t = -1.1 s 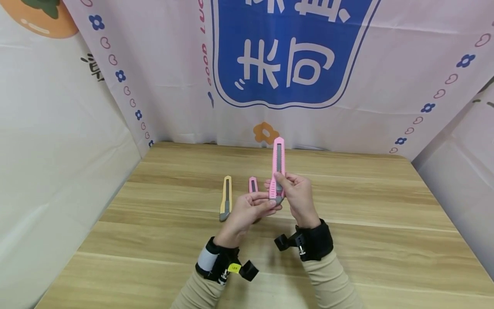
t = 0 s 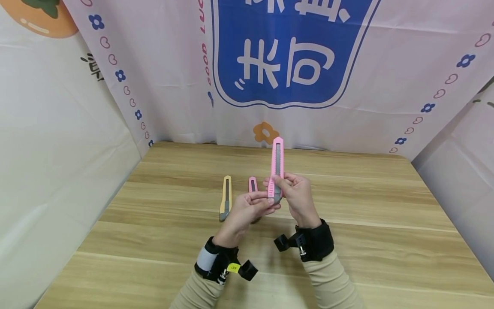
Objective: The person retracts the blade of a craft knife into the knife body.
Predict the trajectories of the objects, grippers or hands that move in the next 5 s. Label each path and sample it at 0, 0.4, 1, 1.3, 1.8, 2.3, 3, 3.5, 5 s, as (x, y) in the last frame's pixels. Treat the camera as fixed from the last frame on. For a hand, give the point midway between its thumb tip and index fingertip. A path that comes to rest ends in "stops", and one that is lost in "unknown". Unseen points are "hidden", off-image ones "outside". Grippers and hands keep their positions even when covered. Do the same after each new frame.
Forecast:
pink craft knife: (276, 171) (277, 170) (278, 169) (274, 170) (271, 172) (258, 168) (221, 169) (206, 181) (200, 192)
left hand: (267, 198) (267, 196) (266, 191) (264, 191) (261, 192) (248, 187) (214, 186) (200, 196) (191, 209)
right hand: (266, 175) (265, 173) (265, 173) (261, 175) (259, 176) (262, 174) (271, 170) stops

